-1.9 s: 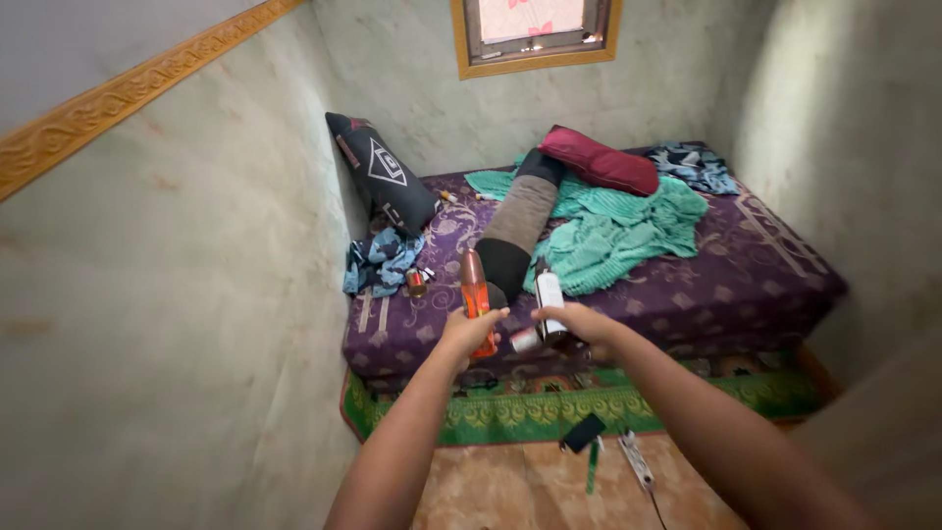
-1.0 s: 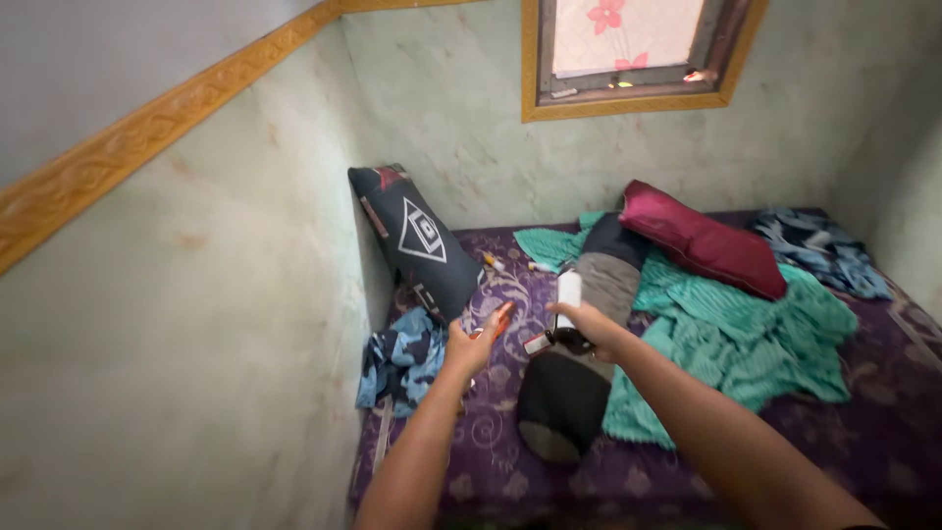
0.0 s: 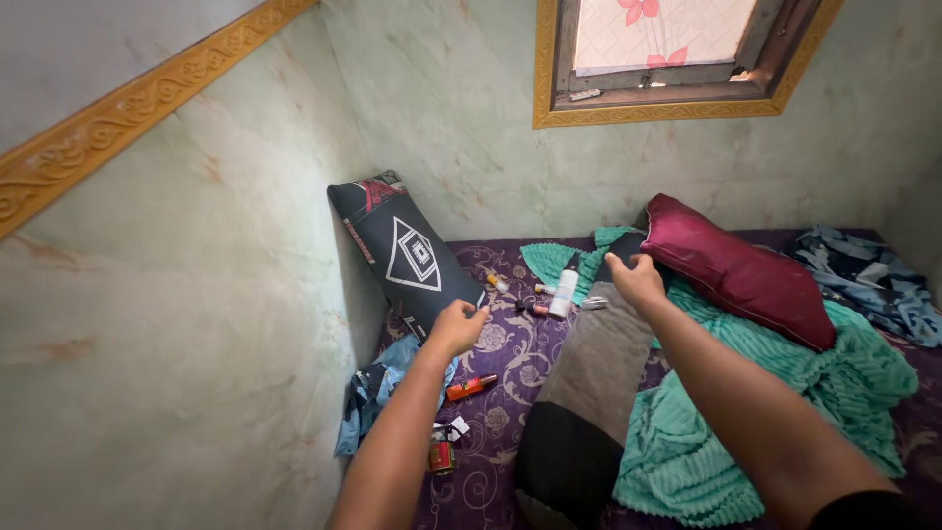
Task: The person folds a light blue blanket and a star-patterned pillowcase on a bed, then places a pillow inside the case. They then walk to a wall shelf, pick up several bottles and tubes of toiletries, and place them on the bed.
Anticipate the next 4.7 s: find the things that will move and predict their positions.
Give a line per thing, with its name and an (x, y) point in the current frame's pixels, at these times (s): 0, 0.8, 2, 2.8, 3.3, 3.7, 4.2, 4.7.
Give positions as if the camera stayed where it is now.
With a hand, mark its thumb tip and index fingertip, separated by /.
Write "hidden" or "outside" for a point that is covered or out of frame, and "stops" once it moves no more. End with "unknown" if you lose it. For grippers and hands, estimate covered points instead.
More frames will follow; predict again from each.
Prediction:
left hand: (488, 313)/(471, 313) (460, 344)/(449, 328) unknown
right hand: (608, 258)/(633, 262) (649, 336)/(679, 314) unknown

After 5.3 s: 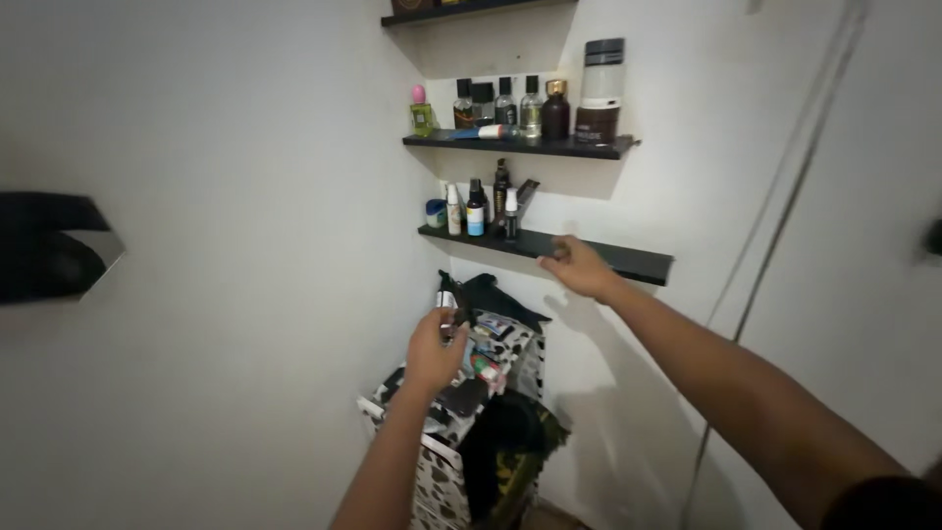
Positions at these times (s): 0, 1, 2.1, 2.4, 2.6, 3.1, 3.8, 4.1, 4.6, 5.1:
black spray bottle: (500, 193) (500, 193) (500, 193) (500, 193) (500, 193) (500, 193) (445, 226) (350, 273) outside hidden
brown tube and small white-capped bottle: (518, 208) (518, 208) (522, 209) (506, 210) (501, 213) (515, 209) (467, 229) (387, 277) outside hidden
blue-labelled spray bottle and brown dropper bottle: (475, 211) (475, 211) (475, 211) (485, 223) (479, 223) (473, 212) (462, 191) (462, 191) hidden hidden
left hand: (465, 328)/(453, 314) (477, 239)/(447, 214) (492, 223)/(458, 191) (492, 223)/(475, 196) (489, 224)/(466, 199) (487, 216)/(460, 192) (446, 223)/(440, 214) (365, 274)/(346, 260) outside unknown
right hand: (541, 262)/(557, 243) (502, 223)/(524, 216) (500, 218)/(517, 210) (494, 223)/(512, 212) (491, 224)/(508, 215) (498, 225)/(513, 210) (453, 252)/(456, 240) (375, 300)/(379, 287) outside unknown

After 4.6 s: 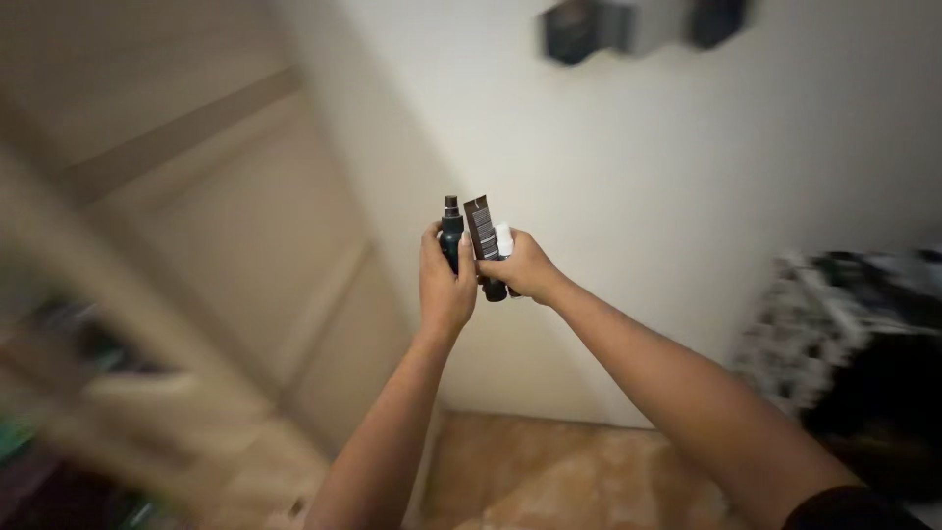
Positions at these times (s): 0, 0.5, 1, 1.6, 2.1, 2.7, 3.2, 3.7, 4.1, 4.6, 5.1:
black spray bottle: (450, 237) (70, 372) outside outside outside outside outside outside hidden hidden hidden
brown tube and small white-capped bottle: (489, 244) (157, 350) outside outside outside outside outside outside outside hidden hidden
left hand: (466, 239)/(446, 224) (94, 366)/(53, 361) outside outside outside outside outside outside outside outside outside
right hand: (475, 265)/(483, 254) (130, 380)/(150, 367) outside outside outside outside outside outside outside outside outside

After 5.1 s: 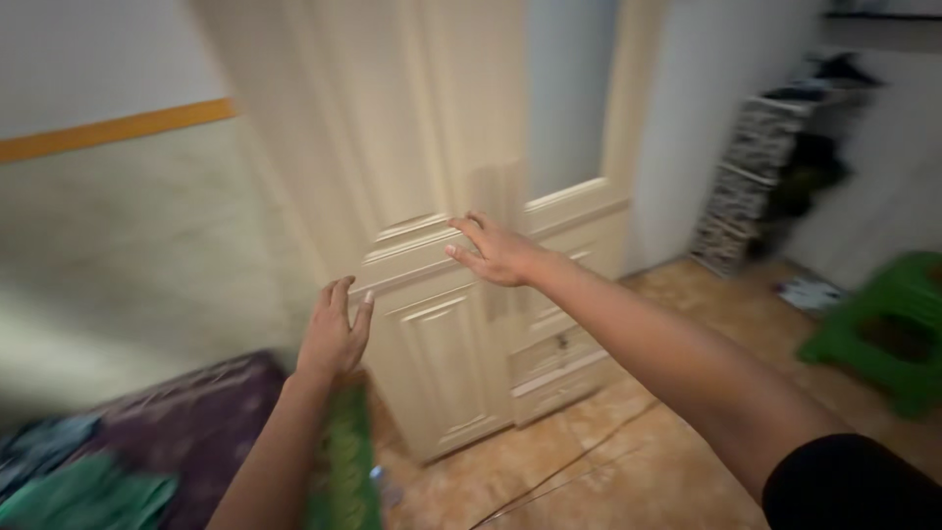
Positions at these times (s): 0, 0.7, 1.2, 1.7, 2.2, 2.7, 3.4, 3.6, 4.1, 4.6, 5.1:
left hand: (368, 299)/(350, 279) (662, 196)/(654, 177) (731, 175)/(721, 163) (793, 137)/(778, 127) (797, 101)/(784, 94) (779, 97)/(771, 86) (777, 46)/(764, 41) (776, 39)/(762, 33) (776, 45)/(760, 28) (777, 48)/(757, 34) (780, 43)/(760, 41)
right hand: (451, 252)/(452, 224) (736, 185)/(744, 144) (800, 167)/(813, 152) (852, 122)/(858, 115) (854, 92)/(861, 83) (848, 82)/(858, 64) (815, 30)/(828, 13) (801, 30)/(815, 13) (779, 38)/(799, 13) (782, 41)/(797, 22) (786, 36)/(798, 24)

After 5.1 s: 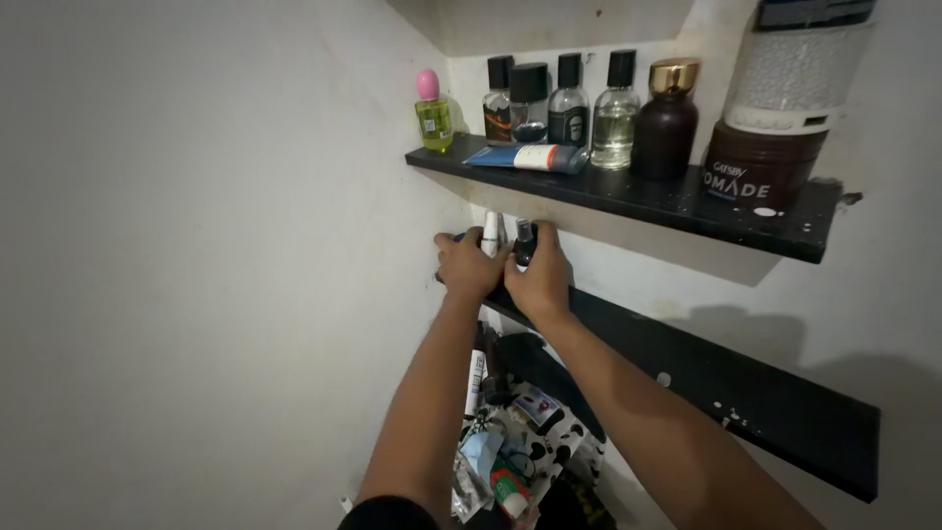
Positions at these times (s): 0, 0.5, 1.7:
white spray bottle, silver bottle and blue-lidded jar: (486, 240) (445, 269) hidden
blue-labelled spray bottle and brown dropper bottle: (525, 247) (522, 281) hidden
left hand: (511, 250)/(477, 231) (489, 241)/(462, 228) (311, 528)/(268, 503)
right hand: (511, 252)/(532, 227) (510, 256)/(537, 223) (333, 515)/(338, 440)

